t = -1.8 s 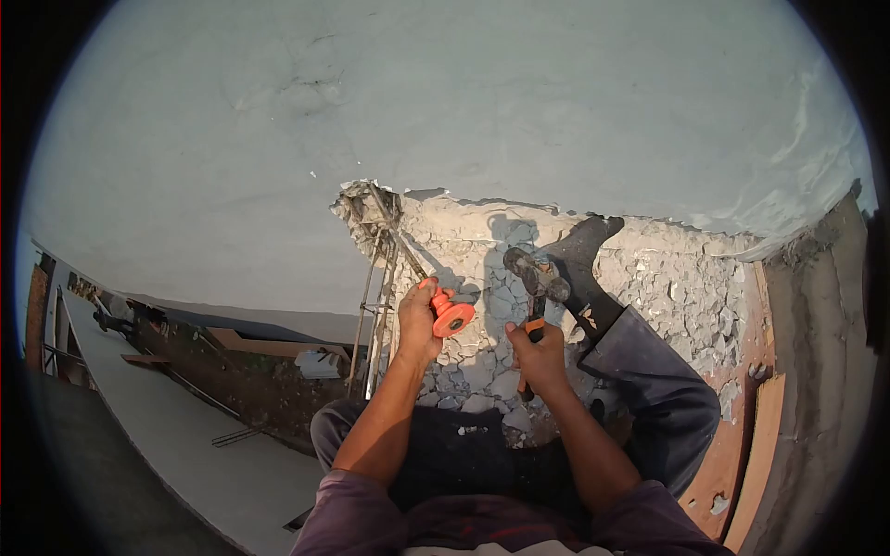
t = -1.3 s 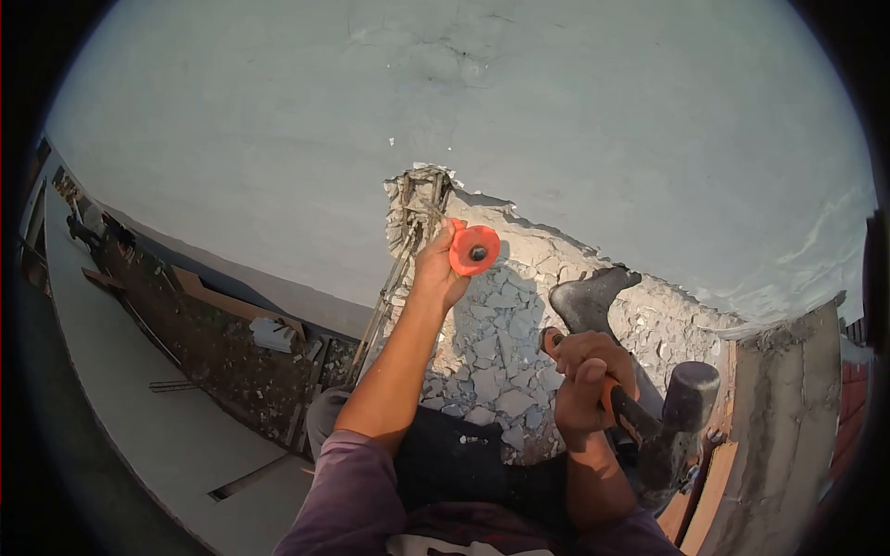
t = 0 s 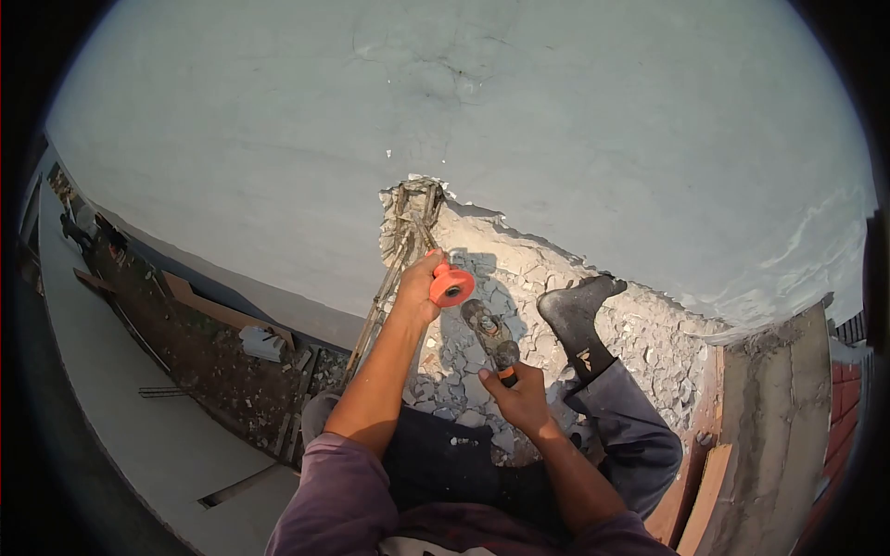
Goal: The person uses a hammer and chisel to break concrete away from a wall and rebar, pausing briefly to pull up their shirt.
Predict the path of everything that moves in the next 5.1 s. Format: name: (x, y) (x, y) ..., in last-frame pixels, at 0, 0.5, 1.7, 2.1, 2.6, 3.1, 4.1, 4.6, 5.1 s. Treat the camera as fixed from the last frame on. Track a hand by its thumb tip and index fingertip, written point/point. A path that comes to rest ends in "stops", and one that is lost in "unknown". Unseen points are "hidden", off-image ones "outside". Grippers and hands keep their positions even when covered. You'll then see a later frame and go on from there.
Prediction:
steel chisel with orange hand guard: (439, 267) (457, 287) (427, 277) (443, 261) (445, 208) (466, 235) (482, 276) (508, 234) (502, 233)
hammer with orange and black handle: (502, 361) (536, 383) (475, 354) (527, 357) (586, 272) (630, 267) (570, 351) (657, 335) (619, 339)
left hand: (439, 249)/(444, 252) (461, 277)/(464, 279) (428, 257)/(434, 260) (442, 243)/(447, 250) (424, 201)/(439, 193) (459, 218)/(465, 220) (481, 264)/(487, 269) (503, 219)/(513, 223) (497, 219)/(507, 224)
right hand: (483, 374)/(492, 381) (514, 394)/(515, 392) (471, 365)/(482, 369) (502, 367)/(513, 379) (527, 260)/(532, 273) (580, 259)/(570, 263) (552, 372)/(551, 379) (648, 323)/(638, 326) (604, 321)/(594, 327)

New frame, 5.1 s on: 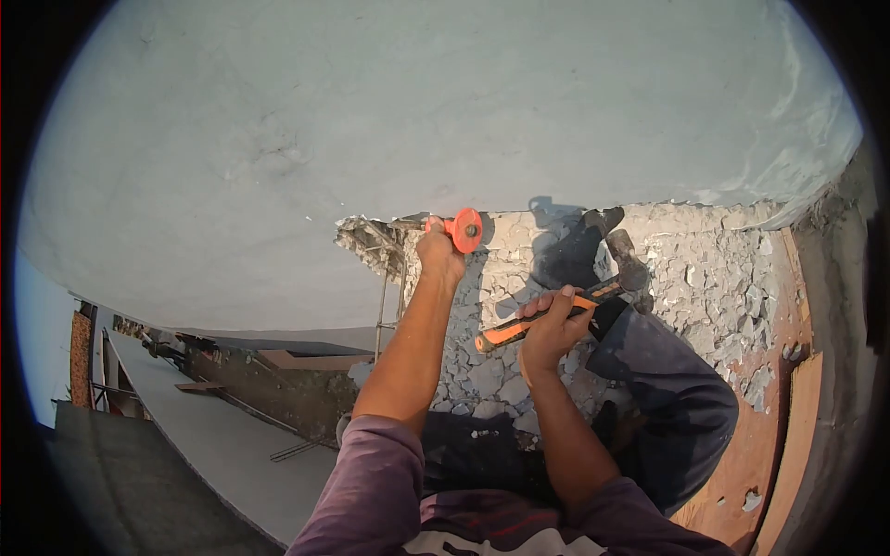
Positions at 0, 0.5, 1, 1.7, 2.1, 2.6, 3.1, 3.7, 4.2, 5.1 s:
steel chisel with orange hand guard: (441, 227) (462, 262) (446, 238) (448, 237) (430, 307) (431, 319) (337, 328) (308, 341) (310, 340) (413, 295)
hammer with orange and black handle: (584, 299) (564, 285) (515, 286) (539, 290) (521, 310) (532, 348) (499, 338) (418, 325) (453, 339) (493, 377)
left hand: (428, 218)/(443, 215) (456, 251)/(465, 252) (439, 229)/(451, 224) (437, 230)/(450, 225) (439, 305)/(443, 304) (432, 313)/(434, 314) (338, 324)/(341, 320) (306, 338)/(312, 335) (309, 335)/(315, 332) (411, 292)/(417, 290)
right hand: (554, 286)/(547, 295) (545, 292)/(546, 303) (504, 292)/(505, 304) (502, 282)/(501, 294) (507, 324)/(515, 332) (523, 359)/(525, 366) (493, 350)/(495, 348) (408, 334)/(415, 335) (446, 350)/(453, 355) (494, 402)/(507, 393)

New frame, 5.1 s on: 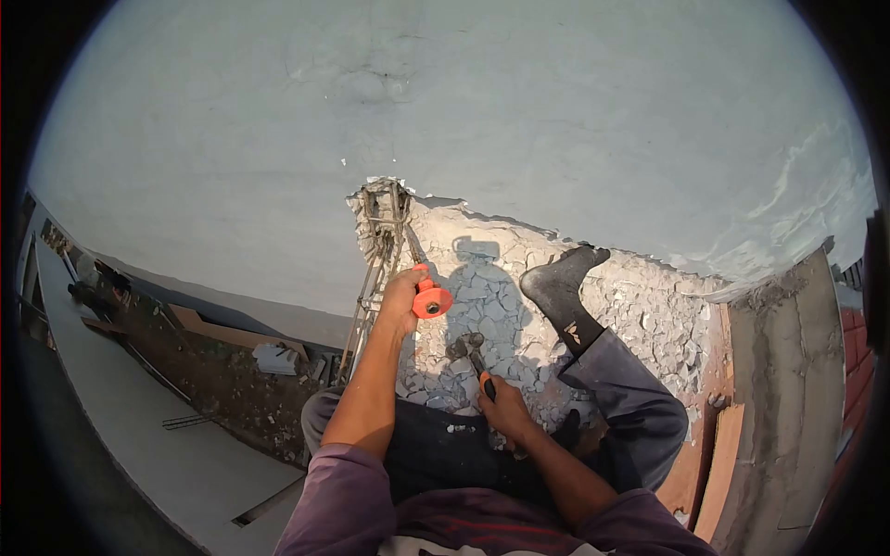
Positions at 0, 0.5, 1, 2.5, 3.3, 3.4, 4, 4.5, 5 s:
steel chisel with orange hand guard: (424, 275) (422, 257) (409, 262) (461, 247) (474, 238) (473, 239) (469, 241) (430, 265) (437, 274)
hammer with orange and black handle: (481, 373) (510, 378) (453, 315) (588, 329) (539, 305) (577, 318) (545, 298) (556, 315) (539, 326)
left hand: (424, 272)/(428, 272) (421, 247)/(425, 248) (405, 248)/(412, 250) (460, 238)/(462, 236) (474, 226)/(482, 226) (473, 227)/(480, 228) (465, 228)/(475, 229) (427, 257)/(432, 257) (437, 268)/(442, 272)
right hand: (481, 397)/(492, 389) (486, 343)/(500, 347) (460, 335)/(470, 332) (560, 324)/(553, 337) (517, 311)/(521, 326) (550, 304)/(546, 318) (523, 297)/(525, 313) (540, 315)/(538, 331) (519, 329)/(523, 342)

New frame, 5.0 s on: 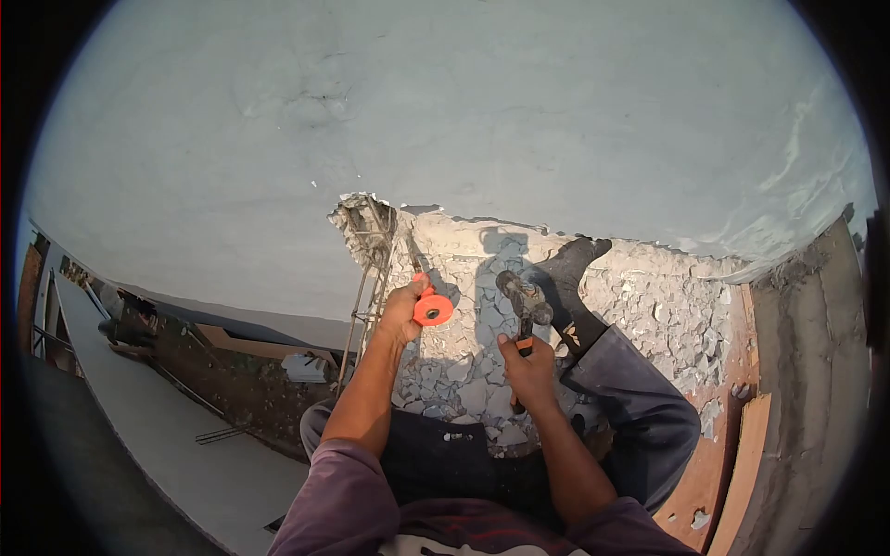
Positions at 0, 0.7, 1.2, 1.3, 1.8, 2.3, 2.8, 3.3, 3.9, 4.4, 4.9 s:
steel chisel with orange hand guard: (423, 284) (440, 254) (445, 255) (444, 259) (412, 289) (391, 289) (430, 241) (429, 232) (424, 232) stops
hammer with orange and black handle: (526, 332) (535, 351) (531, 318) (529, 318) (533, 335) (495, 352) (526, 316) (481, 288) (593, 279) (568, 265) (542, 272)
left hand: (422, 277)/(429, 280) (433, 243)/(443, 244) (443, 244)/(450, 246) (443, 249)/(449, 252) (411, 280)/(417, 282) (385, 278)/(393, 278) (424, 235)/(435, 233) (420, 227)/(436, 218) (411, 226)/(426, 215) (417, 226)/(431, 215) (412, 221)/(425, 213)
right hand: (503, 337)/(510, 351) (490, 336)/(495, 345) (501, 314)/(502, 333) (500, 317)/(501, 334) (506, 335)/(512, 351) (467, 351)/(475, 364) (508, 320)/(507, 333) (463, 299)/(473, 315) (548, 272)/(543, 293) (529, 270)/(533, 291) (508, 284)/(515, 288)

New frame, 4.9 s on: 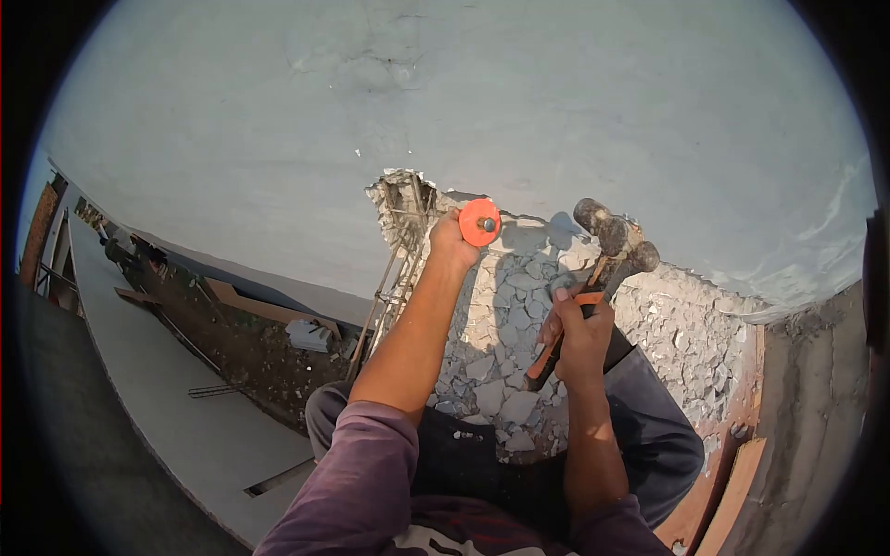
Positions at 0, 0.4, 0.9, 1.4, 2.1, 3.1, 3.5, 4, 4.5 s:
steel chisel with orange hand guard: (463, 220) (466, 219) (468, 222) (471, 222) (471, 223) (474, 228) (475, 233) (480, 240) (479, 240)
hammer with orange and black handle: (595, 286) (517, 299) (509, 300) (512, 297) (563, 300) (512, 356) stops
left hand: (455, 208)/(470, 201) (458, 206)/(472, 202) (461, 213)/(475, 206) (462, 214)/(476, 211) (465, 215)/(475, 215) (476, 216)/(483, 221) (482, 224)/(491, 228) (486, 227)/(492, 234) (486, 231)/(493, 235)
right hand: (559, 293)/(564, 298) (490, 309)/(496, 320) (484, 310)/(493, 328) (487, 311)/(495, 324) (534, 314)/(540, 328) (496, 364)/(501, 372) (498, 363)/(503, 371) (497, 362)/(503, 367) (498, 362)/(506, 364)

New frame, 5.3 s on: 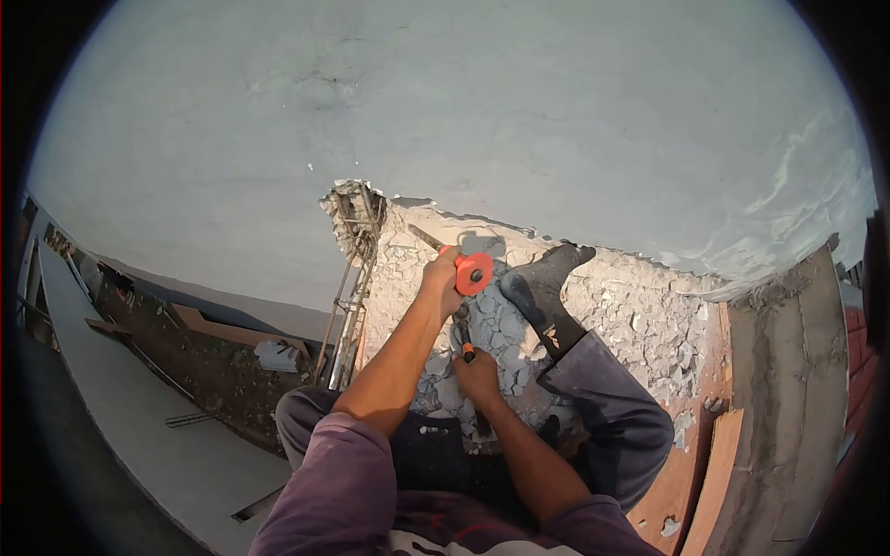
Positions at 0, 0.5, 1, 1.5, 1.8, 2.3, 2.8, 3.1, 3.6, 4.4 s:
steel chisel with orange hand guard: (451, 259) (298, 268) (254, 281) (240, 286) (230, 289) (237, 288) (271, 282) (321, 280) (362, 291) (325, 273)
hammer with orange and black handle: (467, 347) (478, 371) hidden hidden hidden hidden (471, 376) (486, 376) (487, 365) (402, 397)
left hand: (458, 248)/(463, 251) (316, 262)/(315, 266) (262, 275)/(264, 279) (244, 277)/(249, 281) (231, 279)/(235, 281) (237, 279)/(236, 282) (272, 271)/(275, 274) (323, 273)/(330, 276) (362, 283)/(368, 285) (310, 266)/(323, 260)
right hand: (457, 356)/(466, 362) (489, 382)/(503, 372) (371, 273)/(371, 249) (327, 290)/(328, 288) (343, 293)/(341, 295) (290, 271)/(301, 264) (385, 394)/(379, 367) (482, 390)/(494, 372) (491, 383)/(501, 384) (405, 402)/(416, 394)

